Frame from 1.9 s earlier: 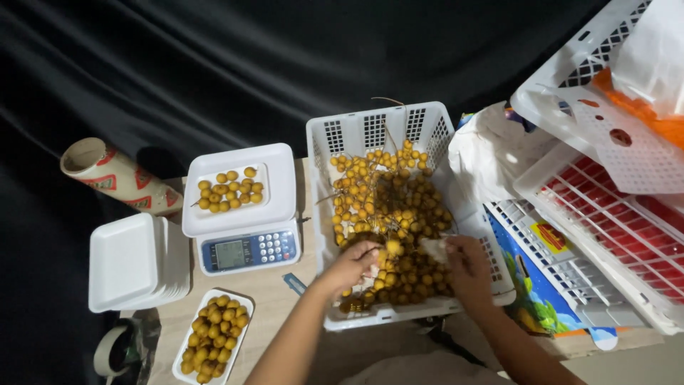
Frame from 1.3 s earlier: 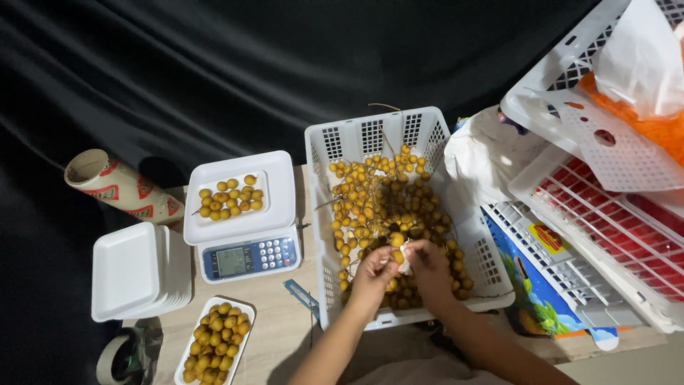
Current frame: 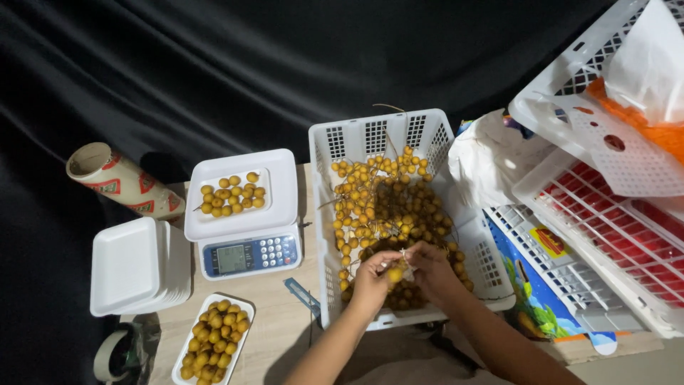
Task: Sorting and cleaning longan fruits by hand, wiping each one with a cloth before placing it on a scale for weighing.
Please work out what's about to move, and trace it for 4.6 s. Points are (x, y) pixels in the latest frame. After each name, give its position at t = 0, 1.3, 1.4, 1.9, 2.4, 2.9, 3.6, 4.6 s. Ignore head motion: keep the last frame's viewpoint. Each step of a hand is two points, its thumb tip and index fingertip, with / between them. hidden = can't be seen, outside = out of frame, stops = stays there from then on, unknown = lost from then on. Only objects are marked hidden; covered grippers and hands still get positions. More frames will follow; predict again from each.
small white wiping cloth: (405, 263) (402, 260) (403, 259) (401, 259) (399, 250) (408, 252) (408, 248) (403, 251)
small sprig of longans: (394, 272) (388, 264) (386, 264) (383, 265) (393, 248) (394, 257) (398, 261) (400, 263)
left hand: (401, 269)/(401, 255) (406, 267)/(395, 255) (406, 265)/(395, 253) (397, 261)/(398, 261) (383, 276)/(372, 246) (392, 262)/(393, 252) (399, 274)/(399, 254) (403, 272)/(399, 258)
right hand: (402, 256)/(405, 257) (402, 257)/(405, 258) (403, 256)/(407, 261) (402, 261)/(407, 265) (414, 251)/(420, 254) (414, 250)/(414, 254) (408, 259)/(406, 261) (410, 256)/(410, 258)

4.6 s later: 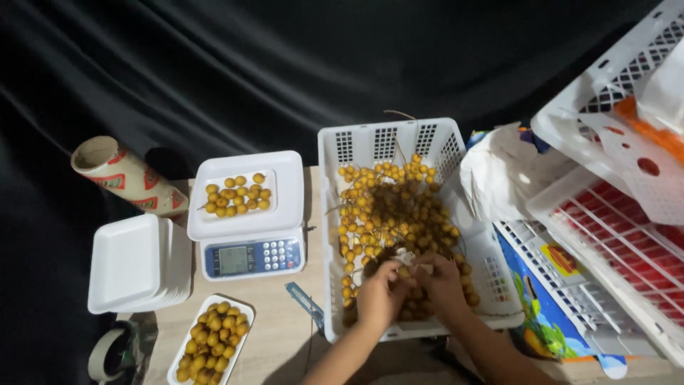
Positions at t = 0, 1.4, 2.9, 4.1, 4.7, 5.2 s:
small white wiping cloth: (407, 260) (412, 291) (436, 273) (447, 255) (461, 247) (442, 248)
yellow longan fruit: hidden hidden (385, 234) (440, 263) (459, 263) (424, 253)
left hand: (406, 281)/(403, 267) (256, 170)/(245, 162) (384, 242)/(388, 237) (437, 263)/(446, 270) (464, 270)/(466, 261) (429, 260)/(423, 236)
right hand: (415, 265)/(414, 268) (421, 281)/(423, 283) (457, 258)/(449, 248) (449, 246)/(439, 236) (460, 240)/(448, 232) (449, 223)/(438, 209)

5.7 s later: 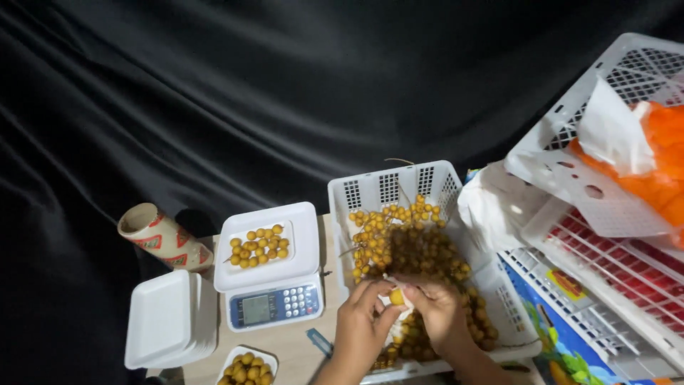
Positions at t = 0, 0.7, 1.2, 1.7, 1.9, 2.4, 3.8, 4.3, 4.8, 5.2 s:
small white wiping cloth: (401, 308) (415, 298) (423, 306) (410, 307) (426, 294) (427, 284) (444, 312) (446, 297) (428, 287) (421, 287)
yellow longan fruit: (397, 297) (402, 298) (408, 291) (398, 289) (404, 283) (411, 285) hidden hidden hidden hidden
left hand: (401, 302)/(392, 288) (408, 302)/(399, 281) (416, 295)/(403, 289) (395, 290)/(393, 275) (411, 294)/(403, 280) (410, 294)/(405, 268) (316, 234)/(308, 218) (381, 304)/(386, 312) (384, 296)/(369, 279) (396, 304)/(392, 294)
right hand: (404, 288)/(396, 279) (416, 281)/(410, 268) (416, 290)/(415, 282) (405, 290)/(400, 278) (411, 286)/(411, 281) (433, 274)/(416, 266) (458, 319)/(453, 297) (450, 278)/(441, 286) (441, 286)/(436, 272) (432, 299)/(423, 290)

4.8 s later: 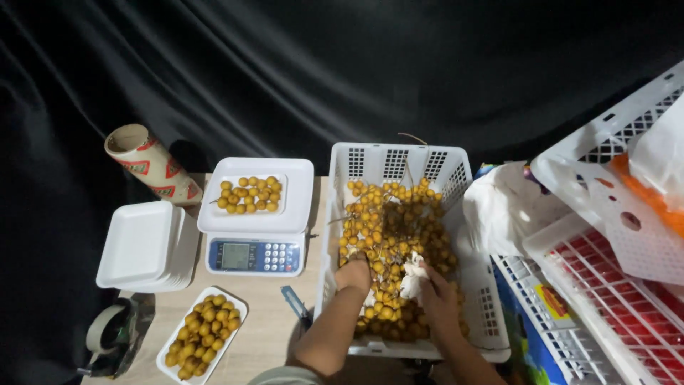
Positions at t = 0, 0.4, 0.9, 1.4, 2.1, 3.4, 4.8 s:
small white wiping cloth: (413, 276) (405, 276) (389, 296) (382, 286) (389, 309) (397, 298) (405, 294)
yellow longan fruit: hidden (375, 278) (381, 291) hidden hidden (384, 291) (380, 288)
left hand: (366, 274)/(354, 254) (377, 287)/(375, 276) (383, 295)/(382, 283) (385, 298)/(377, 288) (385, 305)/(375, 280) (387, 300)/(384, 286) (381, 293)/(376, 282)
right hand: (426, 278)/(424, 263) (414, 290)/(407, 279) (391, 284)/(394, 279) (380, 291)/(377, 290) (376, 293)/(375, 283) (397, 287)/(393, 282) (397, 286)/(397, 277)

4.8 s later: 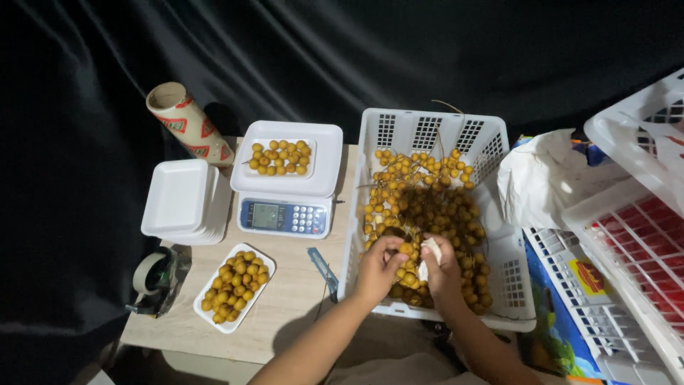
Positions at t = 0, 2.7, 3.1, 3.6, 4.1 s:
small white wiping cloth: (430, 257) (440, 282) (478, 274) (480, 267) (472, 269)
left hand: (407, 254)/(402, 243) (395, 220)/(400, 212) (399, 274)/(401, 275) (397, 256)/(402, 247) (394, 266)/(395, 267)
right hand: (422, 248)/(422, 241) (440, 293)/(461, 262) (478, 263)/(472, 258) (483, 270)/(488, 262) (476, 271)/(481, 260)

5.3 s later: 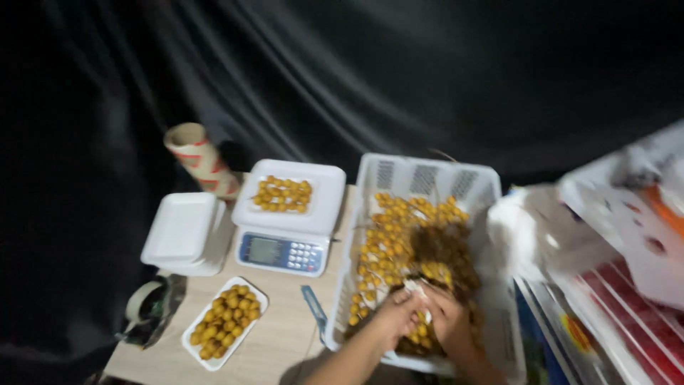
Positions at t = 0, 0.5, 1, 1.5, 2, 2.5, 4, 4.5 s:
small white wiping cloth: (418, 296) (423, 296) (431, 301) (428, 294) (431, 298) (431, 306) (429, 302) (430, 295)
left hand: (420, 291)/(422, 298) (432, 304)/(424, 296) (432, 300)/(427, 290) (419, 294)/(427, 281) (420, 299)/(420, 286) (427, 304)/(431, 291) (417, 297)/(417, 283) (416, 296)/(419, 289)

